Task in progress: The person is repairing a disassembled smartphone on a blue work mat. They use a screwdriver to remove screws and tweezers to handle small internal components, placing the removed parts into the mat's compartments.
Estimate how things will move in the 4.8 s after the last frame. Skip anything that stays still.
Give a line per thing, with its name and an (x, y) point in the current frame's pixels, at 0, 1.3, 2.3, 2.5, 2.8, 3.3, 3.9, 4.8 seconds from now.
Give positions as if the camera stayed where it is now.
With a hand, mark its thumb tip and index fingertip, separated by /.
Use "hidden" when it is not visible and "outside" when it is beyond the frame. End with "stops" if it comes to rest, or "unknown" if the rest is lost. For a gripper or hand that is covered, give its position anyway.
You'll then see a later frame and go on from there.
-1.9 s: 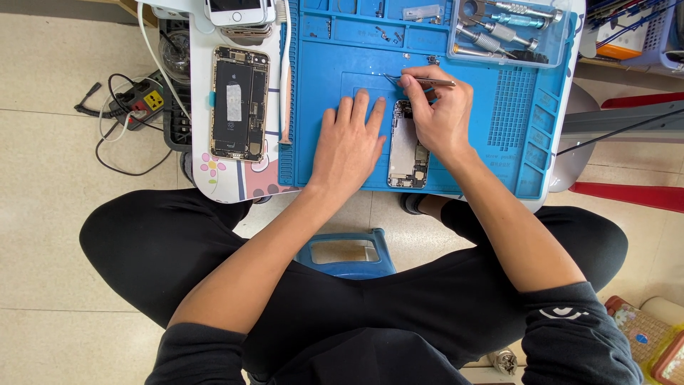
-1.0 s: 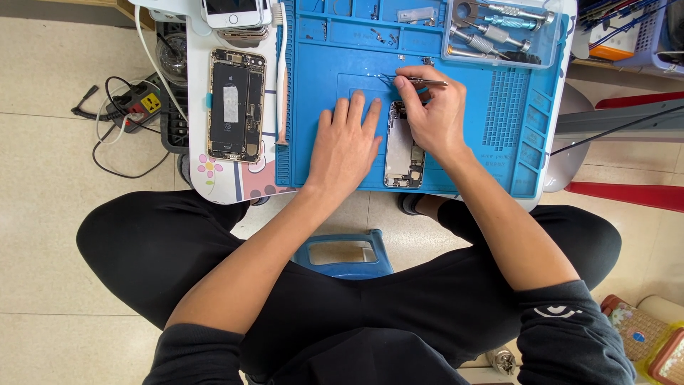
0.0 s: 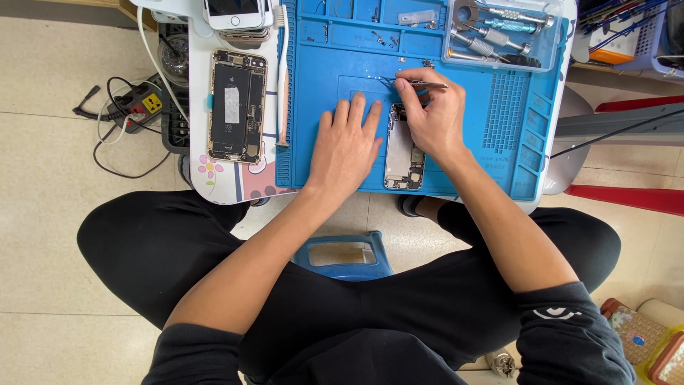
curved metal tweezers: (419, 84) (490, 123) stops
silver precision screwdriver: (499, 38) (499, 38) (500, 35) (520, 28) (475, 79) (462, 75) (429, 89) (414, 95)
left hand: (381, 139)/(377, 100) (401, 150)/(399, 114) (401, 150)/(394, 110) (401, 151)/(396, 110) (401, 151)/(395, 109) (401, 150)/(395, 109) stops
right hand: (402, 79)/(396, 79) (480, 108)/(473, 101) (510, 40)/(517, 34) (524, 29)/(535, 28) (465, 71)/(473, 75) (443, 81)/(447, 83) (413, 95)/(412, 87) (398, 91)/(415, 82)

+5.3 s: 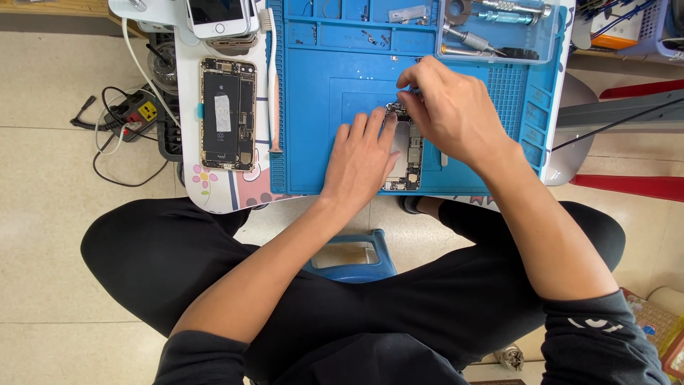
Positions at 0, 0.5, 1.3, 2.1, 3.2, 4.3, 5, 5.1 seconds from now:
silver precision screwdriver: (408, 94) (406, 99) (403, 100) (401, 101) (444, 82) (451, 81) (513, 23) (511, 24)
left hand: (399, 151)/(392, 114) (399, 151)/(392, 115) (398, 151)/(392, 115) (398, 151)/(392, 116) (387, 110)/(384, 98) (392, 112)/(395, 110) (396, 104)/(395, 104) (396, 105)/(394, 105)
right hand: (405, 92)/(409, 85) (415, 89)/(404, 74) (418, 95)/(406, 71) (409, 91)/(404, 77) (424, 88)/(447, 60) (429, 83)/(450, 59) (499, 26)/(505, 16) (499, 26)/(503, 15)

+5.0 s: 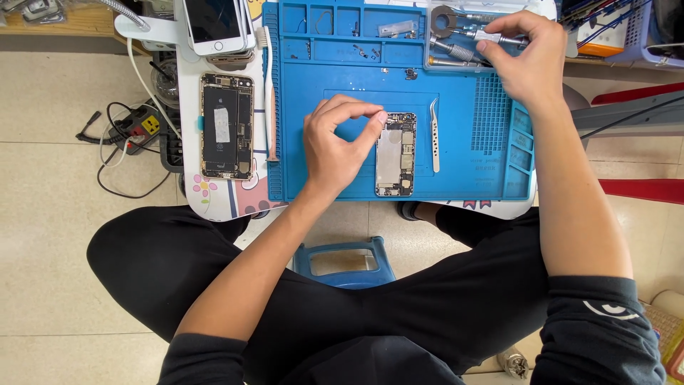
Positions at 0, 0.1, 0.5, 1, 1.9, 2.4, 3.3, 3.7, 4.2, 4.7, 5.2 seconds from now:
curved metal tweezers: (435, 136) (435, 136) (435, 136) (437, 132) (443, 113) (485, 120) (466, 107) (447, 89) (378, 87) stops
left hand: (383, 114)/(382, 114) (383, 115)/(382, 115) (381, 110)/(376, 109) (385, 115)/(388, 111) (397, 134)/(397, 129) (397, 138)/(399, 137) (404, 142)/(404, 141) (391, 155)/(384, 123) (388, 166)/(381, 141) stops
right hand: (481, 39)/(486, 31) (481, 40)/(484, 29) (479, 43)/(478, 41) (435, 134)/(449, 135) (432, 113)/(429, 102) (446, 128)/(441, 128) (435, 116)/(423, 127) (427, 88)/(418, 88) (375, 84)/(367, 80) stops

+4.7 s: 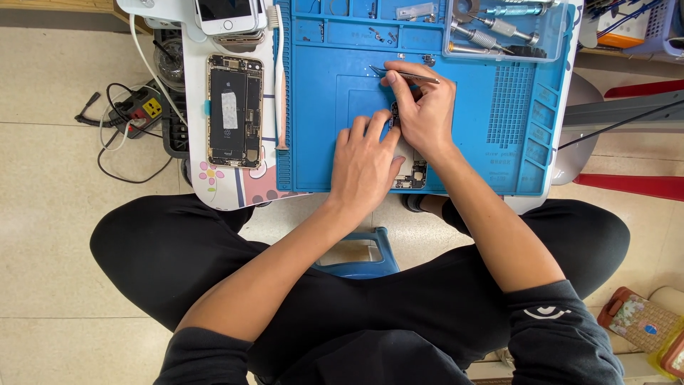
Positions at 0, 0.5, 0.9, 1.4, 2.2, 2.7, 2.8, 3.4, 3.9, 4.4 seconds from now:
curved metal tweezers: (407, 75) (414, 75) (487, 99) (506, 123) (499, 124) stops
silver precision screwdriver: (506, 29) (506, 29) (506, 29) (506, 29) (506, 29) (504, 29) (504, 28) (509, 24) (515, 66) (472, 78)
left hand: (402, 158)/(394, 132) (401, 158)/(395, 132) (403, 161)/(398, 120) (411, 159)/(402, 111) (408, 160)/(395, 112) stops
right hand: (391, 71)/(385, 67) (397, 70)/(390, 66) (448, 88)/(445, 69) (480, 139)/(475, 113) (505, 105)/(496, 94) (501, 35)/(507, 22) (500, 33)/(507, 20) (508, 33)/(518, 19) (501, 70)/(506, 56) (455, 91)/(460, 82)

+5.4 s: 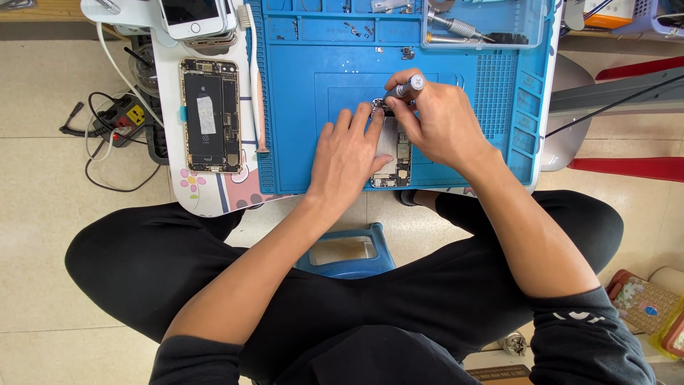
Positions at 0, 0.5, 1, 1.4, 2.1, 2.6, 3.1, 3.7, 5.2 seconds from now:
silver precision screwdriver: (403, 90) (399, 93) (386, 94) hidden hidden hidden (396, 95) (409, 88) (503, 27)
left hand: (390, 157)/(377, 112) (390, 157)/(377, 112) (390, 158)/(375, 112) (390, 158)/(376, 111) (388, 157)/(375, 113) (390, 156)/(376, 112) (388, 156)/(376, 112) (386, 156)/(376, 115) (488, 230)/(498, 172)
right hand: (392, 99)/(392, 87) (384, 95)/(392, 89) (382, 78)/(397, 87) (391, 90)/(385, 85) (394, 94)/(392, 78) (395, 73)/(393, 83) (391, 91)/(389, 81) (406, 94)/(401, 74) (599, 10)/outside

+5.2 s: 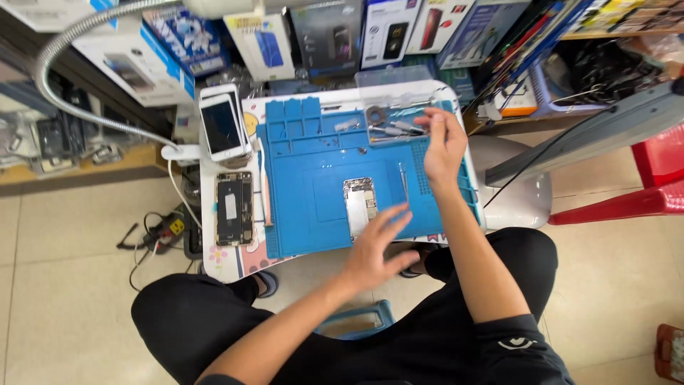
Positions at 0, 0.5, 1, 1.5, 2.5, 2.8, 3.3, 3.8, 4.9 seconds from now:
left hand: (421, 256)/(415, 214) (517, 325)/(498, 268) (498, 300)/(497, 261) (492, 266)/(494, 259) (479, 284)/(464, 305) (480, 258)/(463, 282) (474, 247)/(453, 272) (466, 254)/(458, 273) (489, 292)/(464, 303)
right hand: (438, 114)/(423, 112) (552, 136)/(524, 123) (554, 136)/(521, 128) (540, 131)/(510, 134) (523, 148)/(494, 156) (525, 146)/(500, 151) (506, 137)/(480, 145) (497, 136)/(471, 147) (546, 119)/(527, 128)

